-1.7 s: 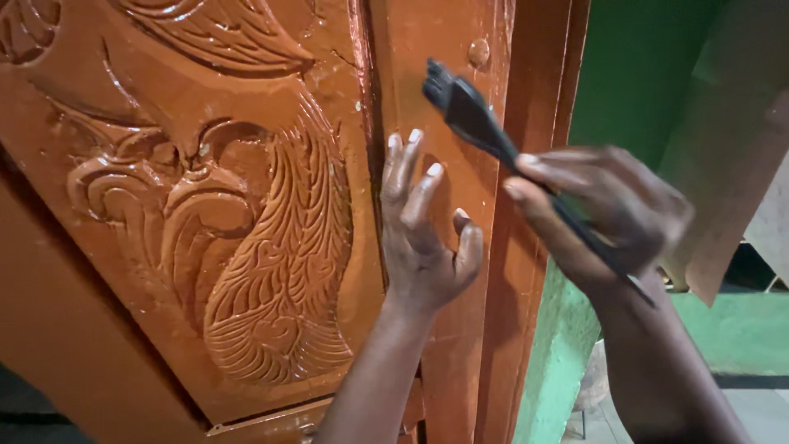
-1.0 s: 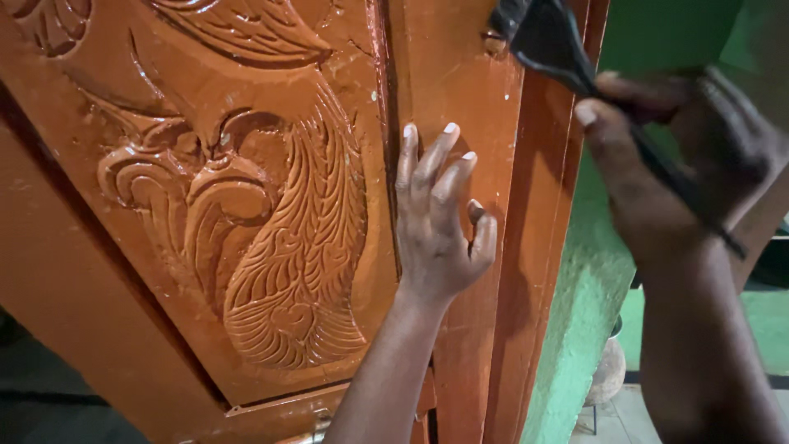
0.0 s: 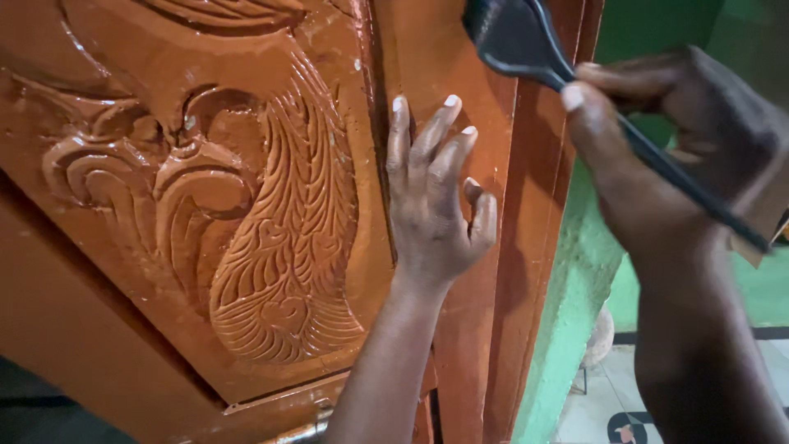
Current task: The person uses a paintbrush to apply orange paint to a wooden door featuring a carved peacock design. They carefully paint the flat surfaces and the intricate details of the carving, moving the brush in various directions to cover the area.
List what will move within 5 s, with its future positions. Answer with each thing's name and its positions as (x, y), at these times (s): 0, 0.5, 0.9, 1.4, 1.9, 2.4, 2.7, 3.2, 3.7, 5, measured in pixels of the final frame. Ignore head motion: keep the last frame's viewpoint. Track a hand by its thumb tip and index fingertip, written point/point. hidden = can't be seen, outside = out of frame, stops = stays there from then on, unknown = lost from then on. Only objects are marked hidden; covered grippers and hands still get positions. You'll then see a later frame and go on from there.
black paintbrush: (589, 99) (605, 99) (601, 82) (612, 82) (633, 82) (616, 86) (621, 76) (626, 49) (588, 100) (469, 71)
left hand: (466, 183)/(464, 131) (466, 184)/(460, 134) (462, 182)/(460, 133) (466, 184)/(460, 134) (466, 183)/(462, 134) (467, 182)/(460, 131) (467, 180)/(461, 129) (478, 183)/(473, 128) (475, 183)/(430, 107) (508, 12)/outside
right hand: (588, 88)/(600, 89) (604, 109)/(613, 102) (591, 97)/(615, 76) (606, 110)/(628, 100) (629, 100)/(652, 94) (604, 99)/(622, 92) (613, 78)/(633, 64) (611, 32)/(642, 48) (556, 94)/(588, 83) (448, 114)/(538, 27)

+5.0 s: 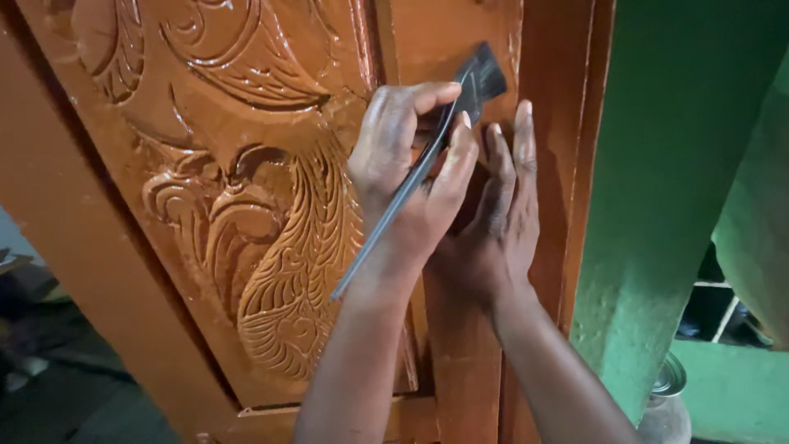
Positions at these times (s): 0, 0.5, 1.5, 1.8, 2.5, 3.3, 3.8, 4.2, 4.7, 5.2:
black paintbrush: (422, 166) (416, 159) (375, 137) (373, 134) (356, 131) (365, 97) (335, 98) (350, 111) (353, 104) (394, 112)
left hand: (458, 124)/(444, 98) (451, 106)/(438, 78) (449, 94)/(444, 71) (451, 98)/(449, 77) (444, 113)/(433, 97) (451, 92)/(442, 80) (425, 86)/(418, 73) (440, 102)/(429, 94) (435, 89)/(417, 76) (446, 106)/(425, 95)
right hand: (431, 187)/(499, 132) (422, 212)/(514, 123) (415, 229)/(512, 129) (415, 231)/(511, 129) (419, 226)/(513, 129) (407, 229)/(510, 132) stops

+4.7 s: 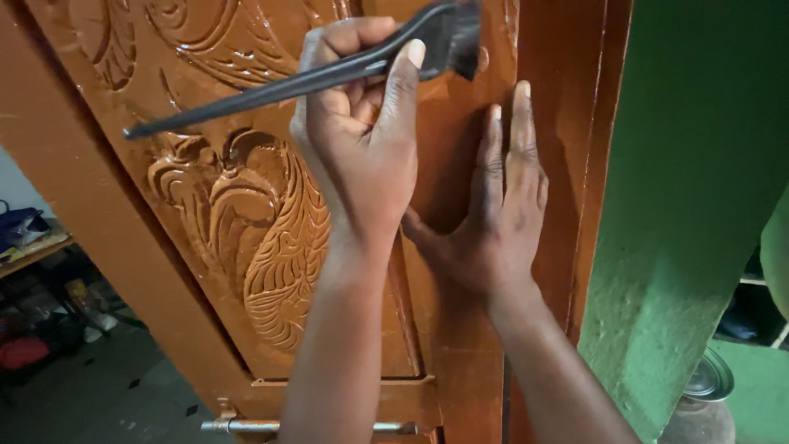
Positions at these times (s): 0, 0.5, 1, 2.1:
black paintbrush: (327, 76) (378, 86) (352, 82) (195, 23)
left hand: (417, 58)/(395, 44) (434, 78)/(410, 66) (425, 64)/(403, 53) outside/(388, 15)

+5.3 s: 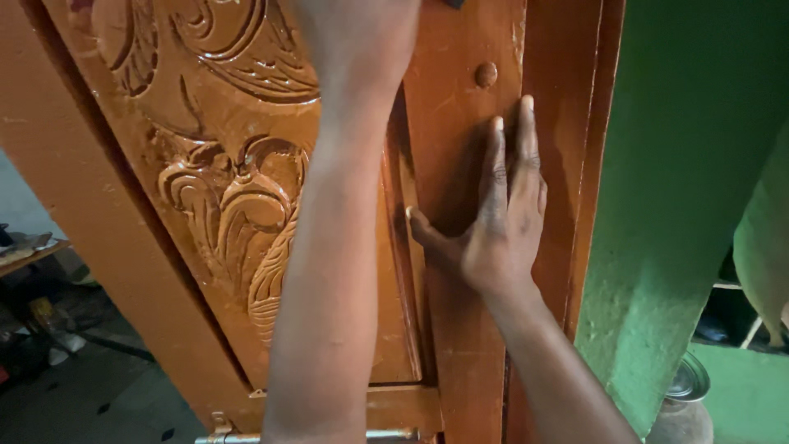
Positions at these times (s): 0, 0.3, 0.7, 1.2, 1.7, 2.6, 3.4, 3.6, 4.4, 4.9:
black paintbrush: (452, 4) outside outside (369, 81) (375, 139) (479, 270) (432, 274) (419, 279) (423, 307) (414, 341)
left hand: outside (439, 0)/outside outside (426, 104)/(414, 88) (419, 162)/(409, 145) (449, 311)/(440, 263) (412, 338)/(405, 310) (409, 359)/(402, 329) (416, 394)/(407, 365) (415, 388)/(363, 355)
right hand: (418, 215)/(501, 121) (418, 214)/(501, 119) (416, 213)/(498, 117) (413, 214)/(504, 122) (486, 191)/(501, 126) (502, 211)/(490, 243) (456, 310)/(455, 284) (437, 310)/(430, 294) (427, 346)/(434, 323) (426, 372)/(427, 356)

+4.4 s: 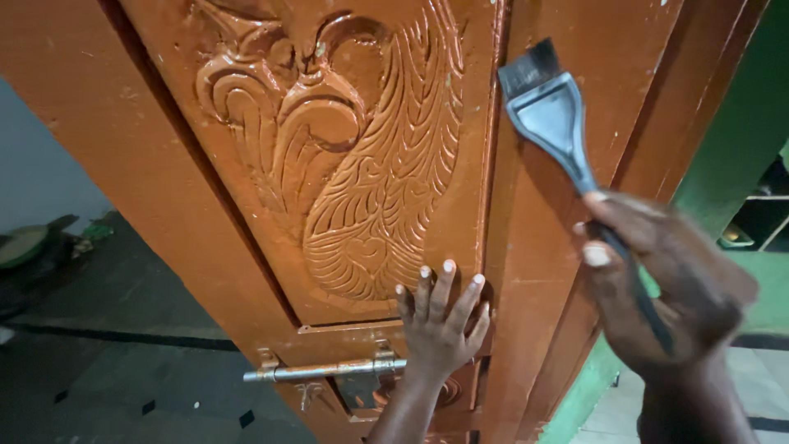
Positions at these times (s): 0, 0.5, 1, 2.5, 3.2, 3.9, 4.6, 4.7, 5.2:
black paintbrush: (587, 191) (556, 235) (560, 324) (536, 348) (464, 401) (469, 369) (501, 250) (513, 218) (501, 121)
orange carved wooden door: (372, 227) (372, 227) (372, 227) (372, 227) (365, 238) (351, 229) (359, 229) (366, 227) (366, 227)
left hand: (485, 306)/(480, 278) (484, 300)/(439, 271) (487, 302)/(441, 271) (455, 324)/(406, 298) (376, 374)/(365, 370) (373, 381)/(363, 364) (381, 370)/(372, 362) (382, 359)/(373, 350) (408, 266)/(397, 249)
right hand: (598, 232)/(601, 207) (576, 263)/(574, 247) (575, 346)/(562, 324) (556, 386)/(555, 362) (472, 434)/outside (483, 412)/(478, 385) (506, 293)/(511, 258) (519, 263)/(523, 220) (493, 146)/(500, 108)

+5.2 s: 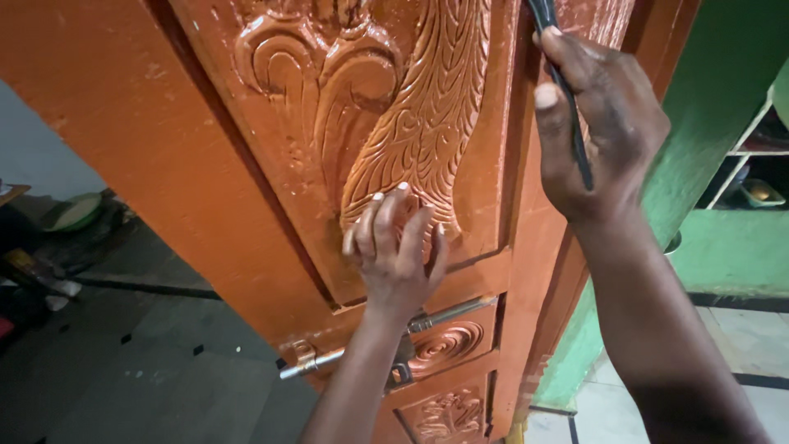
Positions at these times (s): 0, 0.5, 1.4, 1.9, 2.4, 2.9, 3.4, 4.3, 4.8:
black paintbrush: (552, 55) (556, 116) (548, 221) (550, 244) (534, 247) (545, 214) (545, 233) (531, 260) (526, 271)
left hand: (438, 227)/(427, 210) (445, 225)/(437, 207) (449, 265)/(440, 238) stops
right hand: (543, 84)/(551, 41) (585, 143)/(568, 131) (564, 232)/(554, 220) (553, 267)/(552, 248) (550, 264)/(547, 259) (543, 264)/(561, 232) (550, 267)/(555, 246) (534, 280)/(541, 272) (534, 286)/(530, 283)

